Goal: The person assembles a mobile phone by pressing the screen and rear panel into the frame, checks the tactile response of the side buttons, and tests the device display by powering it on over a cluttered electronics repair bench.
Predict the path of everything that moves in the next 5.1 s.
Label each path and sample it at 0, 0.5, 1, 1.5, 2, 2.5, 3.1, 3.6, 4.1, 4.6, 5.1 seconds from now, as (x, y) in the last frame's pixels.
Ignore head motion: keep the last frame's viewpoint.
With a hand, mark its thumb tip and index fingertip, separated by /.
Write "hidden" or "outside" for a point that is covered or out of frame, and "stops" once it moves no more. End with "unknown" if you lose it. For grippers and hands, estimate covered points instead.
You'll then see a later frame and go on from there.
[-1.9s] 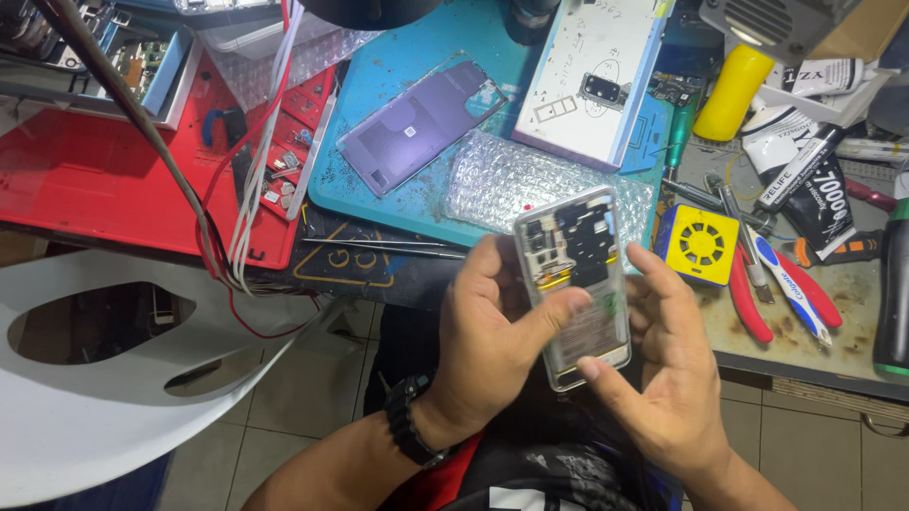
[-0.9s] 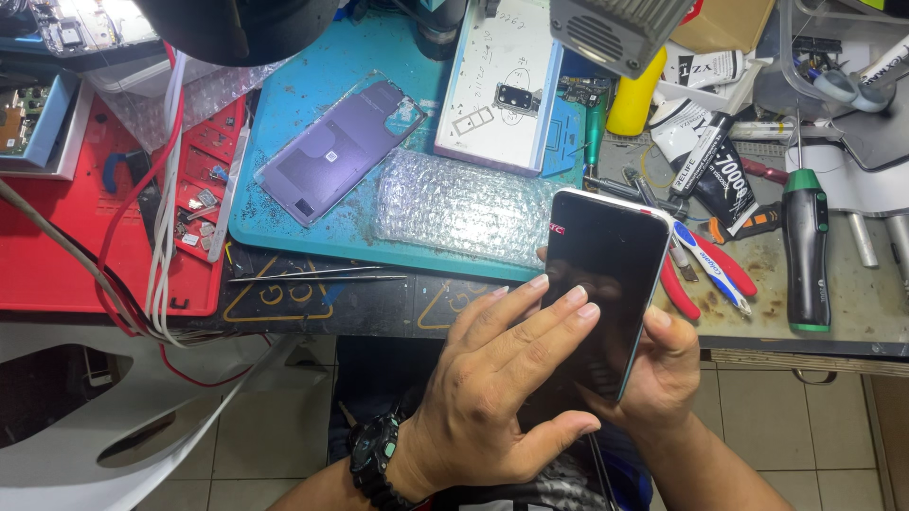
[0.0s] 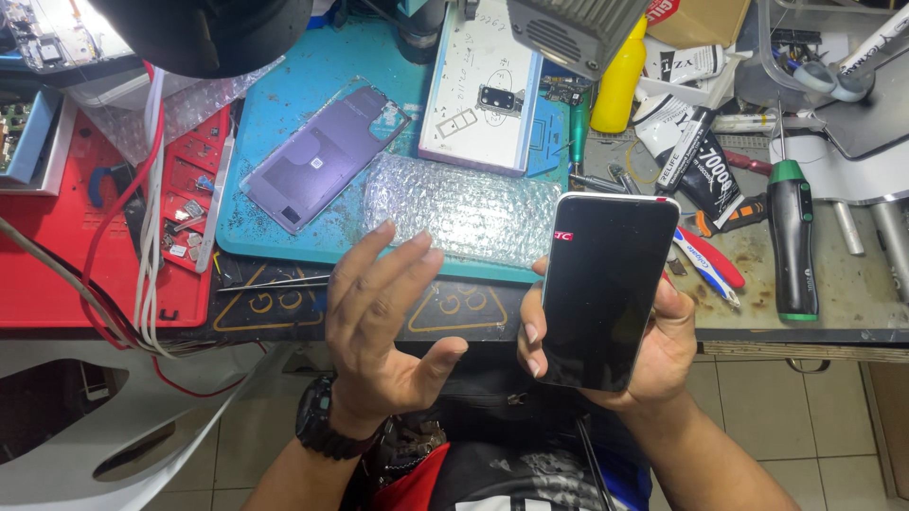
smartphone with black screen and exposed back: (602, 292) (600, 292) (596, 300) (547, 317) (528, 317) (524, 324) (521, 327) (519, 328) (530, 317) (555, 321) (562, 320)
left hand: (469, 346)/(435, 256) (474, 342)/(445, 263) (477, 342)/(448, 264) (519, 368)/(466, 257) (538, 367)/(515, 269) (532, 379)/(506, 292) (524, 378)/(498, 294) (515, 359)/(492, 289) (531, 379)/(497, 296) (530, 365)/(527, 348) (523, 358)/(522, 347)
right hand: (677, 277)/(542, 263) (675, 273)/(538, 264) (670, 293)/(534, 272) (658, 303)/(498, 300) (588, 331)/(499, 286) (583, 349)/(503, 286) (568, 352)/(504, 286) (567, 346)/(501, 287) (566, 329)/(518, 285) (559, 346)/(581, 269) (550, 352)/(603, 275)

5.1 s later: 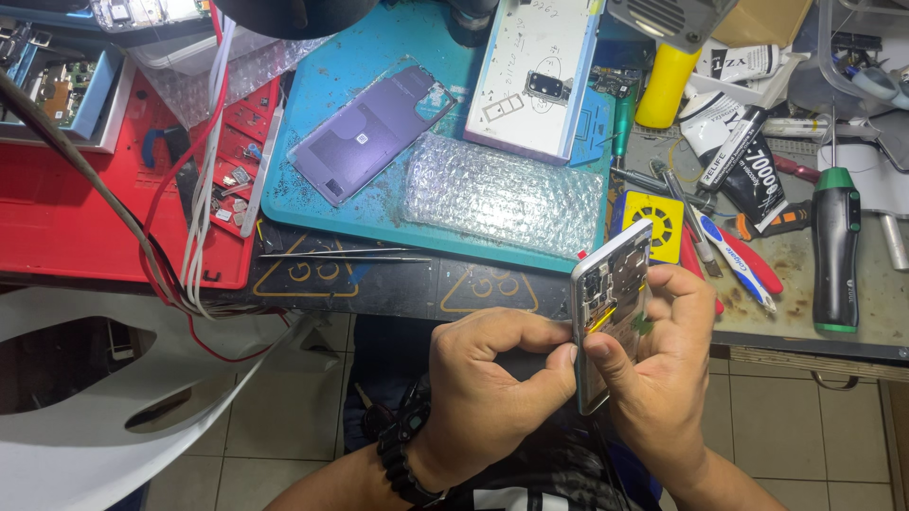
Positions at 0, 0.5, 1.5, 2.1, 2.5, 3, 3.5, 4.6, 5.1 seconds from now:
smartphone with black screen and exposed back: (609, 312) (604, 322) (599, 321) (604, 319) (605, 320) (611, 325) (620, 328) (666, 344) (657, 342)
left hand: (570, 347)/(569, 336) (566, 344)/(573, 335) (560, 344)/(567, 335) (562, 342)/(573, 337) (562, 346)/(570, 339) (567, 357)/(580, 326) (625, 385)/(618, 324) (460, 269)/(443, 234) (467, 265)/(448, 233)
right hand: (595, 344)/(649, 272) (597, 348)/(634, 279) (589, 344)/(630, 279) (582, 342)/(643, 283) (586, 344)/(646, 282) (617, 335)/(627, 274) (666, 319)/(593, 308) (759, 344)/(595, 304) (744, 333)/(589, 301)

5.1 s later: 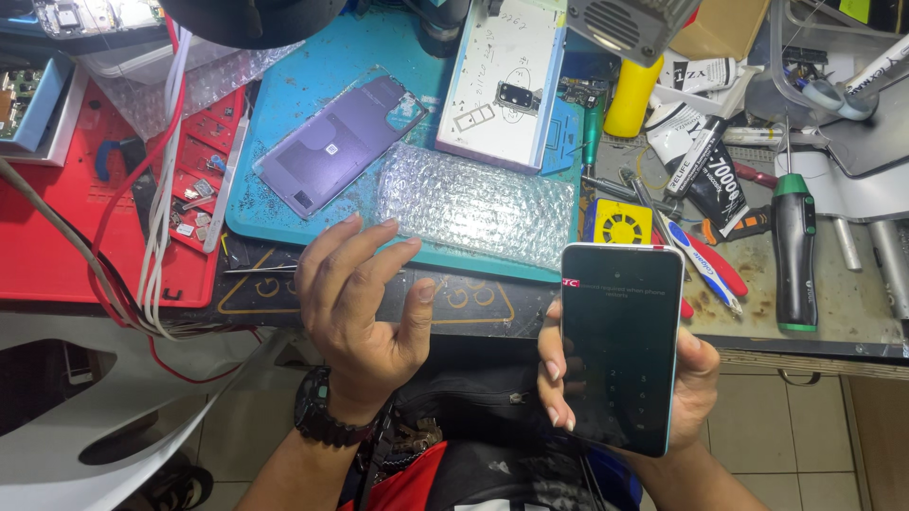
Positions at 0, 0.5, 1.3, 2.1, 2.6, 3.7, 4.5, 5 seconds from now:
smartphone with black screen and exposed back: (621, 348) (620, 350) (554, 308) (544, 258) (545, 260) (543, 255) stops
left hand: (433, 277)/(413, 245) (431, 274)/(410, 244) (577, 408)/(489, 245) (561, 356)/(504, 183) (562, 356)/(503, 186) (560, 351)/(514, 181) (557, 352)/(510, 181) (550, 355)/(504, 181)
right hand: (700, 336)/(555, 309) (702, 340)/(556, 315) (616, 294)/(540, 259) (591, 284)/(584, 291) (592, 285)/(580, 296) (587, 277)/(583, 281) (585, 278)/(581, 283) (581, 279)/(575, 280)

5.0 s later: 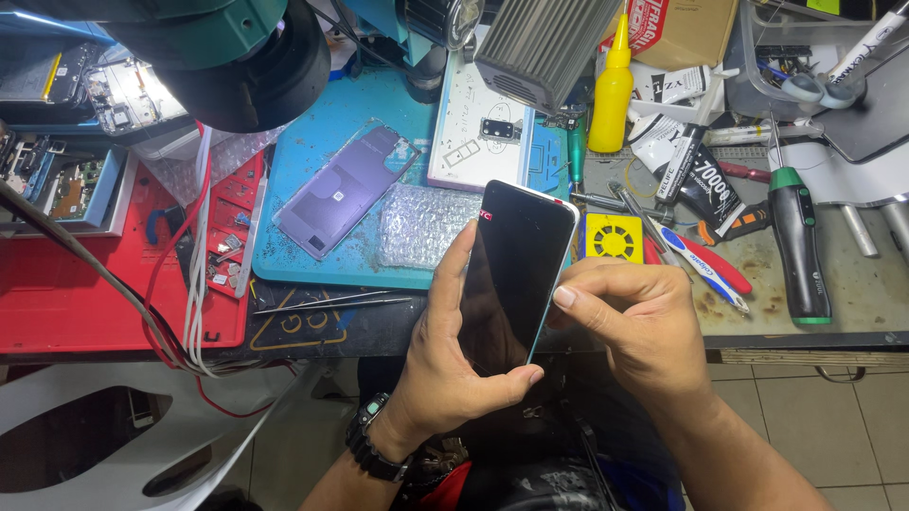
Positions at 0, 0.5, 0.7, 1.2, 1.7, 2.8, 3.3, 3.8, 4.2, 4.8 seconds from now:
smartphone with black screen and exposed back: (516, 280) (513, 278) (513, 278) (511, 279) (512, 277) (519, 282) (497, 272) (491, 271) (485, 275) (467, 272)
left hand: (536, 371)/(475, 218) (535, 371)/(474, 218) (534, 371)/(474, 219) (533, 373)/(471, 219) (533, 371)/(469, 219) (537, 374)/(477, 223) (513, 375)/(464, 219) (507, 372)/(463, 222) (484, 381)/(470, 227) (460, 367)/(456, 233)
right hand: (562, 298)/(557, 300) (558, 297)/(554, 305) (559, 295)/(554, 303) (560, 299)/(553, 304) (559, 296)/(551, 303) (581, 273)/(570, 286) (547, 313)/(537, 272) (529, 342)/(525, 301) (538, 305)/(559, 235) (505, 337)/(489, 281)

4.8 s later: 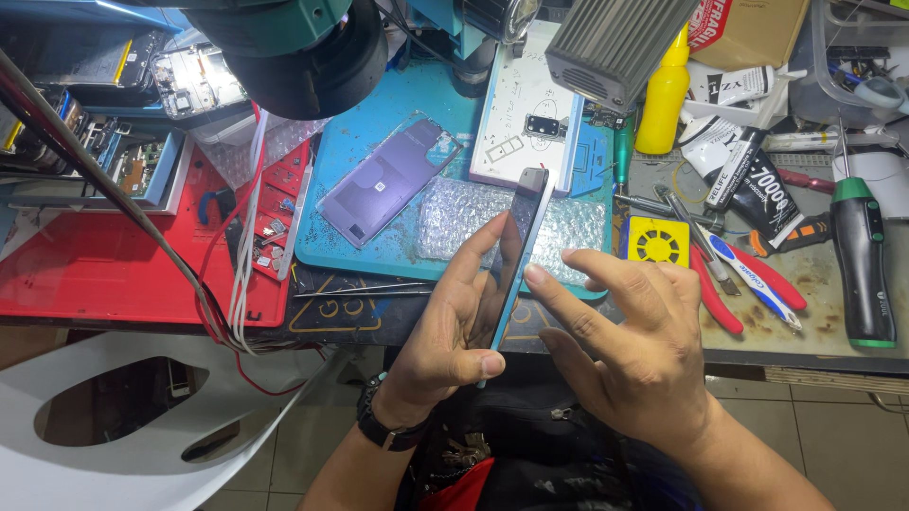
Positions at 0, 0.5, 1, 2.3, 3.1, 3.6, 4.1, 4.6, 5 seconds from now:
smartphone with black screen and exposed back: (511, 267) (511, 270) (520, 273) (562, 283) (671, 273) (666, 275) (645, 277) (635, 280) (636, 278)
left hand: (503, 360)/(499, 227) (494, 352)/(511, 219) (491, 354)/(516, 228) (583, 380)/(508, 222) (557, 368)/(465, 225) (557, 367)/(474, 224) (587, 385)/(572, 270) (585, 395)/(573, 266) (578, 407)/(574, 271)
right hand: (545, 334)/(535, 277) (546, 329)/(528, 281) (558, 319)/(535, 286) (608, 294)/(550, 242) (750, 257)/(616, 259) (739, 257)/(597, 237) (711, 242)/(607, 212) (707, 235)/(590, 214) (705, 235)/(597, 211)

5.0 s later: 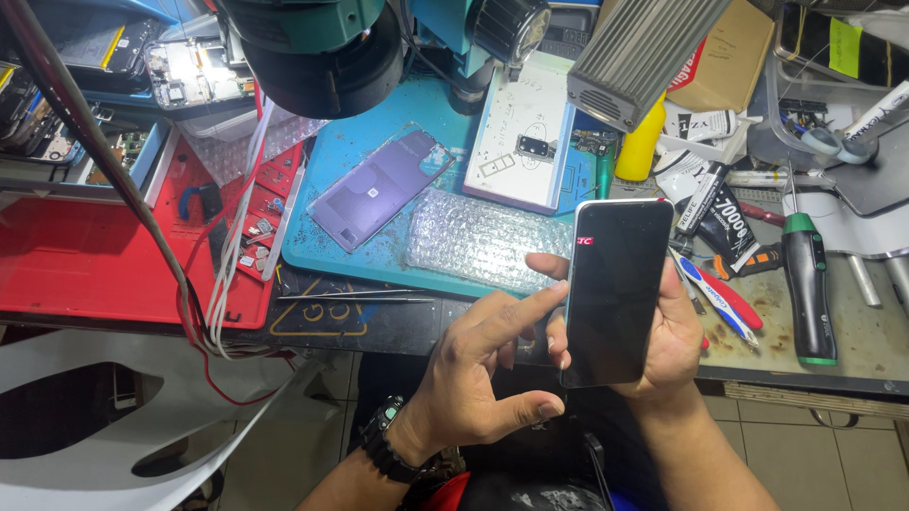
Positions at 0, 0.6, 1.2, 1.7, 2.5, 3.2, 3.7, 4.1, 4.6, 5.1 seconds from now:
left hand: (570, 413)/(564, 283) (570, 416)/(565, 280) (575, 381)/(496, 246) (581, 368)/(505, 238) (580, 373)/(528, 256) (586, 386)/(551, 265) (590, 398)/(551, 269) (597, 413)/(557, 279) (593, 408)/(550, 276) (594, 403)/(554, 276)
right hand: (677, 254)/(580, 229) (673, 266)/(581, 228) (705, 264)/(595, 214) (697, 272)/(586, 219) (694, 270)/(587, 224) (682, 263)/(582, 227) (696, 255)/(579, 229) (678, 250)/(575, 234) (682, 249)/(574, 232) (684, 253)/(570, 232)

